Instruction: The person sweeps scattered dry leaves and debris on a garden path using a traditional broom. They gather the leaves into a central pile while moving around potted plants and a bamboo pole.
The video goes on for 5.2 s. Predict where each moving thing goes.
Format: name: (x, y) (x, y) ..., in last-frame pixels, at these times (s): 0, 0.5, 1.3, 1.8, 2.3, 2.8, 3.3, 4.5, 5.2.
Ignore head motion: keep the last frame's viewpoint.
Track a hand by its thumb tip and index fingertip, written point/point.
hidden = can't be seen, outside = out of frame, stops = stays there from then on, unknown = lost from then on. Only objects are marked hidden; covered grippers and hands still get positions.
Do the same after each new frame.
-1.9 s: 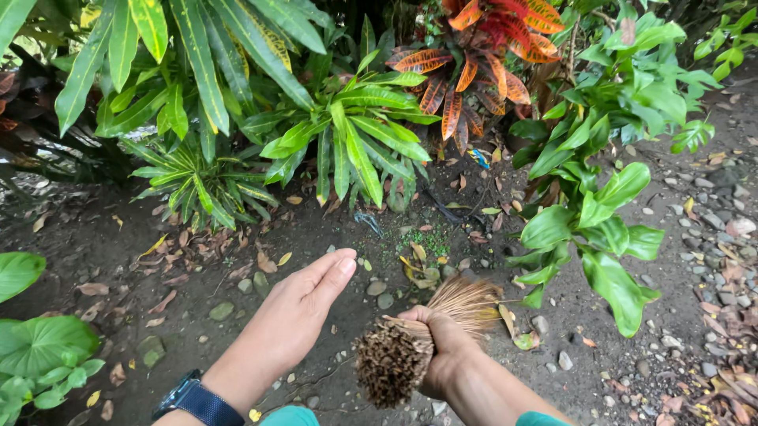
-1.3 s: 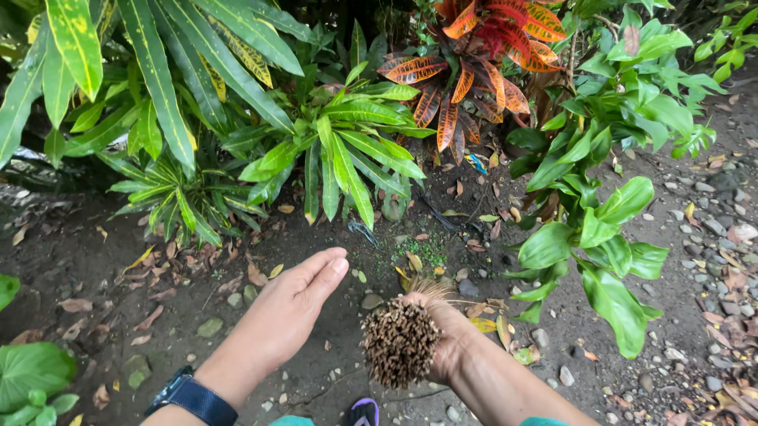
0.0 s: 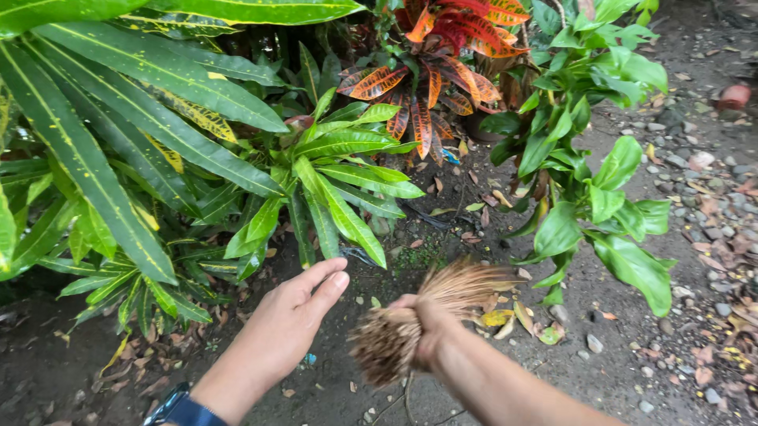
brown stick broom: (420, 316) (439, 361) (504, 374) (585, 407) (520, 406) (521, 381) (576, 350) (544, 334) (618, 403)
left hand: (343, 278)/(340, 263) (362, 277)/(357, 263) (413, 306)/(404, 286) (482, 306)/(467, 283) (501, 302)/(484, 282) (500, 298)/(482, 280) (523, 292)/(500, 274) (501, 242)/(490, 235) (590, 282)/(567, 271)
right hand: (394, 310)/(382, 316) (415, 350)/(413, 361) (480, 367)/(477, 375) (554, 380)/(549, 389) (521, 381)/(518, 401) (513, 369)/(521, 384) (554, 325)/(550, 332) (522, 319)/(526, 325) (615, 396)/(605, 397)

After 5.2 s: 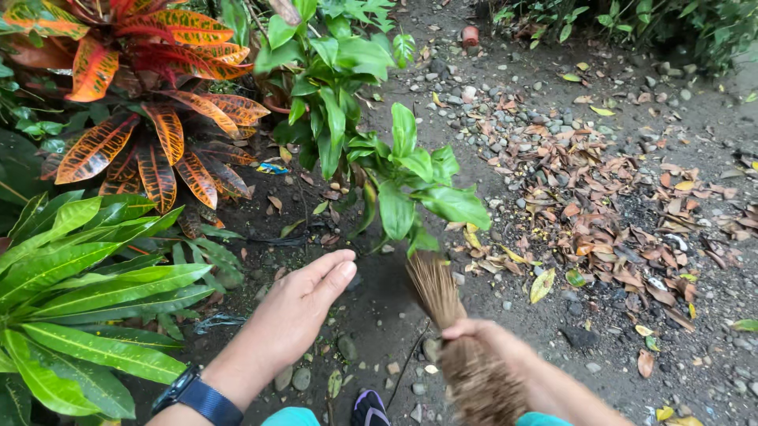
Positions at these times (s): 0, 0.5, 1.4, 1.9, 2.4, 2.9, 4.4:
brown stick broom: (458, 335) (510, 352) (578, 415) outside (683, 401) outside outside
left hand: (350, 267)/(348, 257) (421, 290)/(411, 275) (495, 300)/(479, 282) (536, 300)/(513, 279) (605, 306)/(577, 287) (681, 300)/(659, 288) outside/(735, 293)
right hand: (453, 330)/(450, 335) (508, 360)/(504, 367) outside outside (671, 425)/outside outside outside

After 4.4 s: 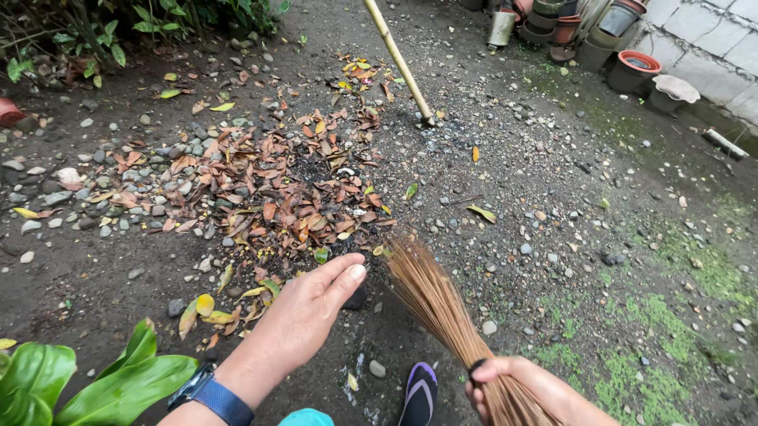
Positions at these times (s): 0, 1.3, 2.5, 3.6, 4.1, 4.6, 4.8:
brown stick broom: (464, 343) (457, 264) (517, 210) (478, 186) (497, 175) (530, 135) (537, 148)
left hand: (358, 270)/(357, 260) (431, 195)/(415, 198) (454, 103)/(441, 116) (432, 90)/(422, 104) (424, 74)/(416, 90) (456, 44)/(443, 60) (476, 44)/(462, 61)
right hand: (481, 371)/(477, 380) (472, 275)/(469, 283) (507, 224)/(502, 227) (497, 204)/(493, 206) (484, 183)/(487, 188) (537, 154)/(537, 160) (526, 160)/(527, 167)

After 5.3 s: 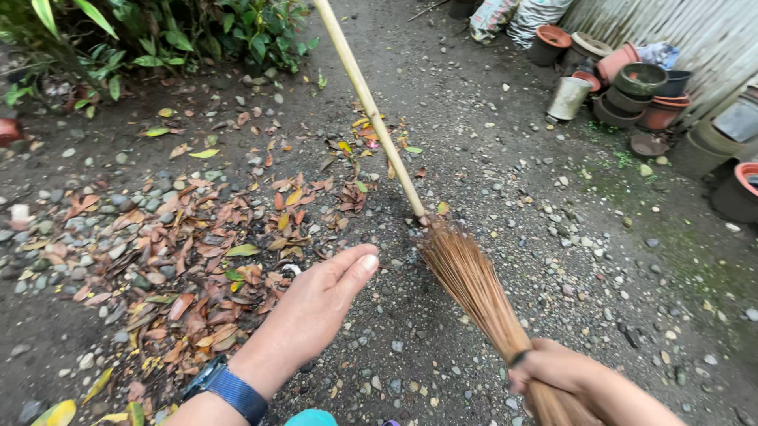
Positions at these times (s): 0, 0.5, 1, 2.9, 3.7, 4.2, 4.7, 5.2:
brown stick broom: (503, 331) (411, 313) (400, 286) (455, 212) (538, 155) (534, 127) (480, 124) (478, 97)
left hand: (368, 263)/(369, 255) (332, 227)/(336, 224) (280, 202)/(289, 205) (378, 116)/(376, 127) (469, 88)/(457, 101) (463, 66)/(451, 82) (434, 42)/(426, 59) (421, 25)/(411, 44)
right hand: (514, 388)/(510, 369) (432, 346)/(421, 334) (381, 301)/(386, 303) (517, 209)/(505, 218) (538, 143)/(523, 155) (543, 119)/(531, 136) (475, 114)/(475, 123) (468, 94)/(466, 105)

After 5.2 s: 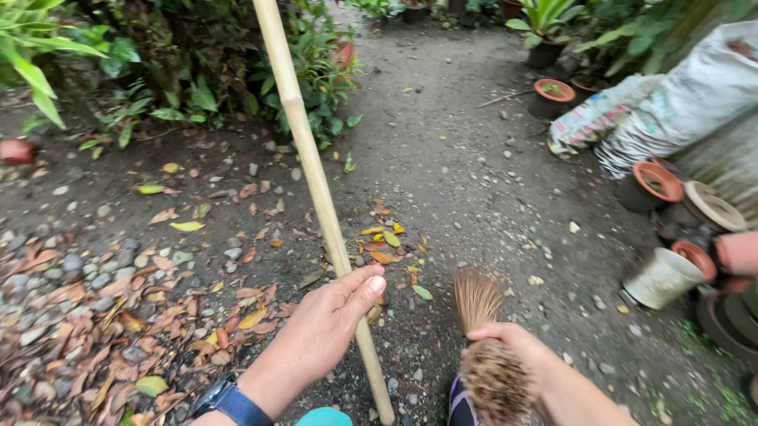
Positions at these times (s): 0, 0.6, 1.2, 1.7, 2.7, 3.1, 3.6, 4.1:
brown stick broom: (487, 343) (506, 293) (503, 260) (483, 258) (442, 221) (429, 224) (425, 216) (422, 182)
left hand: (380, 282)/(377, 275) (423, 251)/(406, 250) (434, 227)/(413, 227) (440, 199)/(420, 203) (391, 146)/(378, 156) (385, 147)/(374, 158) (364, 147)/(353, 158) (362, 139)/(348, 151)
right hand: (471, 336)/(467, 344) (508, 304)/(511, 317) (512, 270)/(509, 279) (500, 263)/(496, 275) (494, 240)/(489, 237) (442, 238)/(440, 240) (436, 238)/(431, 239) (455, 193)/(454, 200)

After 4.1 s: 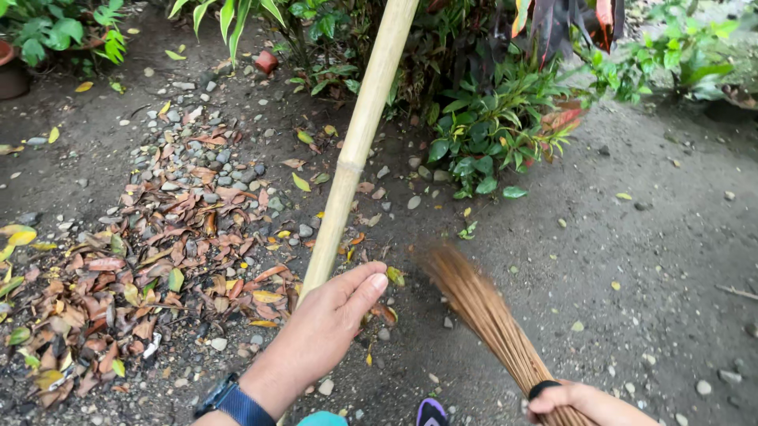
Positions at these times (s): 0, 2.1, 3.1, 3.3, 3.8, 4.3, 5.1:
brown stick broom: (507, 343) hidden (371, 338) (389, 323) (405, 322) (403, 303) (420, 282)
left hand: (381, 282)/(380, 273) outside outside outside outside/(261, 422) (321, 374)/(272, 351) (312, 336)/(264, 292)

